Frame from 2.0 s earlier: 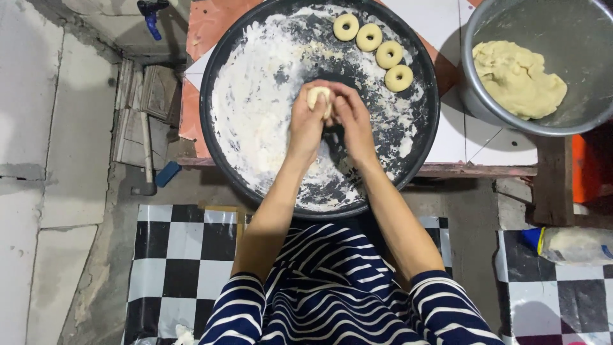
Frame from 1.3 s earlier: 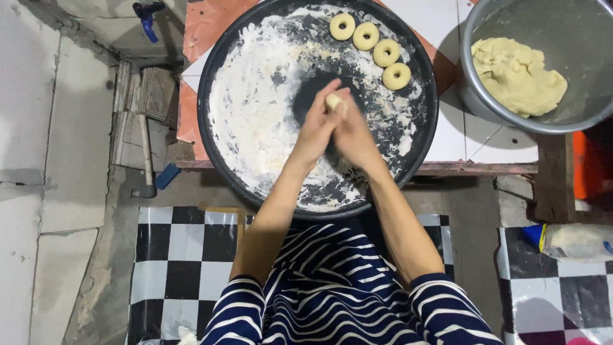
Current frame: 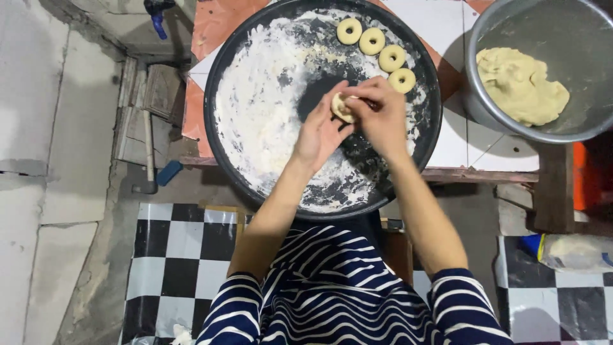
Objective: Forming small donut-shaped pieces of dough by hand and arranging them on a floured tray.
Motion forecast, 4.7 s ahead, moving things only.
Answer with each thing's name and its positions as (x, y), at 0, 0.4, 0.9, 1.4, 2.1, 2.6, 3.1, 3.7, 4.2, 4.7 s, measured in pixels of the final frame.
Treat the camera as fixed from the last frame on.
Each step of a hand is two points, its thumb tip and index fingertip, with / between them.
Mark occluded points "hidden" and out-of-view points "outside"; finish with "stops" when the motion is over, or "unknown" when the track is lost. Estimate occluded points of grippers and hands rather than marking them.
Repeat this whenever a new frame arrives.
small piece of pale dough: (343, 107) (335, 106) (332, 107) (309, 104) (339, 104) (316, 110) (318, 112) (318, 104) (370, 102) (360, 105)
left hand: (328, 98)/(342, 83) (340, 106)/(338, 86) (335, 103)/(337, 82) (307, 102)/(314, 88) (336, 109)/(340, 85) (319, 107)/(326, 102) (320, 108)/(325, 102) (322, 111)/(329, 103) (347, 115)/(345, 92) (338, 103)/(340, 95)
right hand: (348, 101)/(347, 88) (347, 101)/(341, 96) (340, 103)/(344, 95) (340, 157)/(338, 157) (345, 111)/(349, 108) (347, 111)/(346, 107) (343, 112)/(342, 107) (348, 108)/(342, 101) (370, 96)/(363, 88) (369, 101)/(364, 83)

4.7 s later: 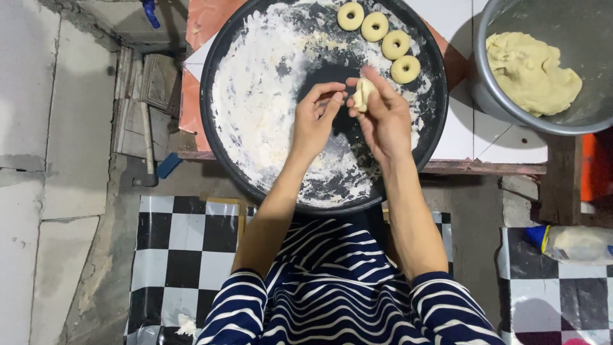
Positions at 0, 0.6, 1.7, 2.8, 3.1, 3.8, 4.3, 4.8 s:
small piece of pale dough: (363, 95) (354, 104) hidden (328, 152) (345, 139) (323, 138) (328, 140) (332, 133)
left hand: (340, 93)/(343, 85) (329, 88)/(337, 85) (312, 117)/(325, 52) (330, 126)/(315, 50) (339, 163)/(332, 70) (323, 114)/(326, 38) (332, 125)/(328, 34) (334, 95)/(353, 48)
right hand: (373, 90)/(368, 71) (354, 102)/(358, 81) (329, 142)/(346, 79) (339, 142)/(361, 71) (384, 79)/(395, 19) (337, 145)/(359, 85) (365, 151)/(348, 91) (351, 165)/(376, 79)

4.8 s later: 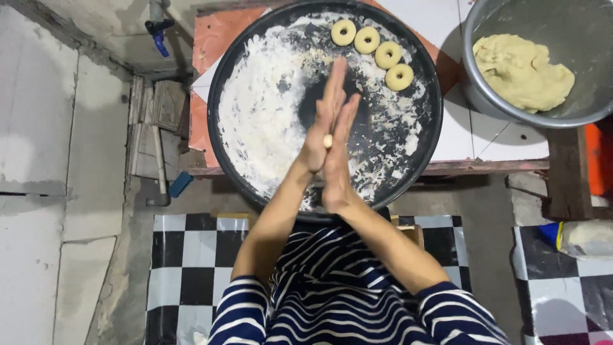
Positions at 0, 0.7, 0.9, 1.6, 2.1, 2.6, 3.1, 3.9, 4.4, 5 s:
small piece of pale dough: (328, 141) (319, 129) (324, 126) (326, 127) (330, 139) (321, 139) (317, 144) (323, 132) (311, 132) (343, 133)
left hand: (327, 106)/(343, 63) (313, 109)/(332, 129) (311, 106)/(337, 118) (316, 111)/(338, 116) (313, 122)/(340, 127) (289, 121)/(318, 123) (276, 112)/(299, 109) (328, 123)/(337, 119) (303, 116)/(325, 138) (349, 130)/(358, 117)
right hand: (345, 169)/(364, 89) (346, 115)/(338, 111) (336, 124)/(337, 114) (326, 137)/(319, 142) (336, 146)/(330, 150) (331, 150)/(331, 162) (339, 165)/(337, 144) (364, 113)/(357, 113) (341, 131)/(336, 127) (343, 133)/(336, 129)

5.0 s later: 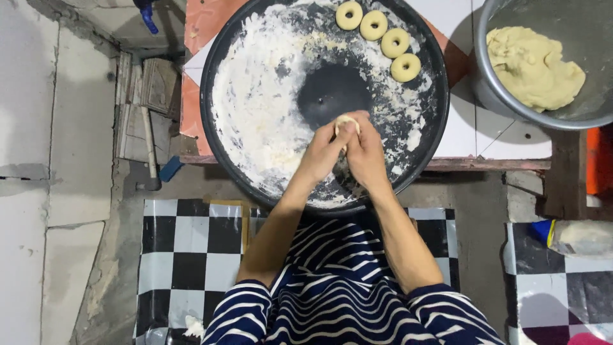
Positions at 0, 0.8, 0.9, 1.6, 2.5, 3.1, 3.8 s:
small piece of pale dough: (346, 127) (329, 133) (332, 133) (315, 121) (290, 129) (332, 164) hidden
left hand: (353, 124)/(363, 110) (315, 112)/(337, 119) (318, 110)/(339, 116) (313, 118)/(322, 104) (278, 104)/(300, 128) (340, 133)/(338, 97) (295, 128)/(310, 58)
right hand: (345, 127)/(338, 122) (331, 153)/(331, 140) (332, 161)/(325, 151) (373, 127)/(363, 115) (343, 120)/(339, 120) (337, 109)/(343, 62) (341, 194)/(341, 122)

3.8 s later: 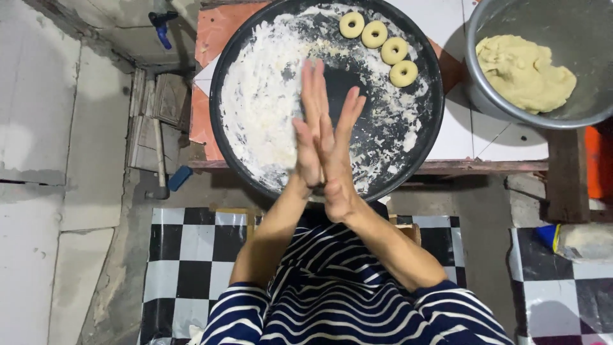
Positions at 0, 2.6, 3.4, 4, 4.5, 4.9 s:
small piece of pale dough: hidden (361, 137) (366, 132) (385, 120) (363, 118) (342, 130)
left hand: (295, 126)/(309, 66) (367, 162)/(349, 94) (368, 180)/(352, 95) (400, 180)/(370, 103) (350, 152)/(348, 80) (346, 124)/(362, 108)
right hand: (336, 183)/(335, 118) (384, 103)/(376, 64) (389, 111)/(384, 48) (428, 81)/(405, 32) (392, 98)/(392, 54) (391, 99)/(387, 65)

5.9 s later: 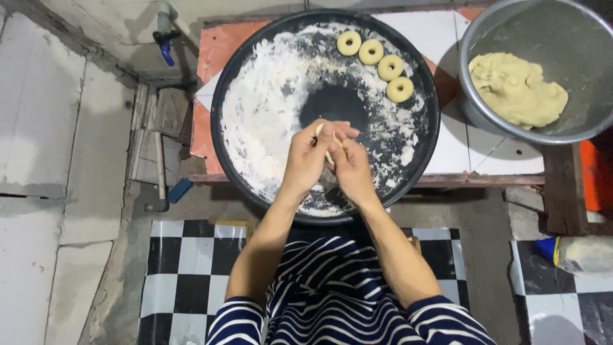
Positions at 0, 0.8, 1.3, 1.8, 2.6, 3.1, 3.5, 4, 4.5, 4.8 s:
small piece of pale dough: (327, 142) (334, 140) (317, 127) (313, 127) (295, 127) (314, 141) (326, 139) (311, 141) (295, 141) (310, 146)
left hand: (330, 114)/(347, 129) (285, 115)/(323, 122) (319, 126)/(331, 123) (321, 125)/(324, 113) (274, 90)/(296, 91) (305, 110)/(317, 98) (329, 131)/(342, 110) (296, 120)/(321, 131) (280, 122)/(302, 132) (297, 125)/(308, 130)
right hand: (330, 138)/(326, 157) (325, 150)/(343, 115) (326, 152)/(333, 132) (323, 153)/(316, 156) (313, 179)/(298, 169) (323, 178)/(317, 176) (325, 129)/(343, 121) (345, 133)/(342, 131) (341, 137)/(335, 138) (351, 134)/(340, 129)

